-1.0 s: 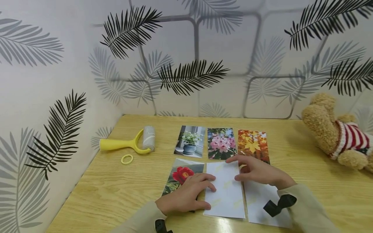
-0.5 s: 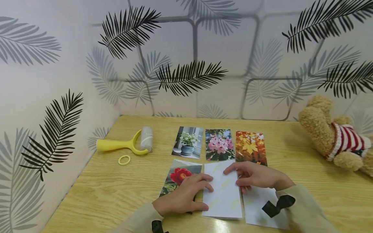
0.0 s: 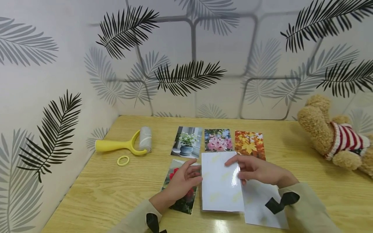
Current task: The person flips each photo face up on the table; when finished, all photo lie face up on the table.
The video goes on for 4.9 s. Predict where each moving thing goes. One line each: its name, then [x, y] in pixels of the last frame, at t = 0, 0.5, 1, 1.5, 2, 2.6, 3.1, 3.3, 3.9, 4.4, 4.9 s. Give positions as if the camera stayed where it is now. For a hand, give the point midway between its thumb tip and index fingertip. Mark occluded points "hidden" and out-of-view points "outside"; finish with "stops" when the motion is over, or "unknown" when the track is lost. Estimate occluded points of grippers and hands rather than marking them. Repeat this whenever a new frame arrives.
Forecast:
photo of pale feathery plants on red-brown: [222, 182] [219, 181] [218, 184] [221, 184] [219, 193] [226, 194] [224, 194] [221, 193] [221, 192] stops
left hand: [200, 163] [202, 165] [204, 164] [211, 164] [220, 172] [223, 191] [215, 191] [212, 190] [213, 189] [232, 188] [255, 200]
right hand: [228, 166] [226, 167] [223, 169] [222, 159] [225, 156] [229, 173] [225, 176] [224, 175] [229, 172] [253, 171] [264, 174]

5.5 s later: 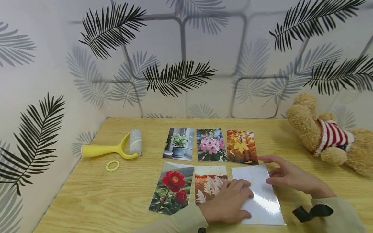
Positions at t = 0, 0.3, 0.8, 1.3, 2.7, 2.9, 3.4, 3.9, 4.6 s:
photo of red desert and blue sky: [258, 194] [256, 192] [255, 184] [254, 181] [257, 190] [261, 190] [265, 195] [254, 194] [253, 193]
left hand: [249, 200] [248, 199] [238, 167] [232, 163] [251, 177] [254, 185] [252, 202] [243, 198] [241, 198]
right hand: [256, 165] [255, 178] [256, 170] [257, 169] [250, 160] [255, 162] [264, 176] [254, 177] [252, 173]

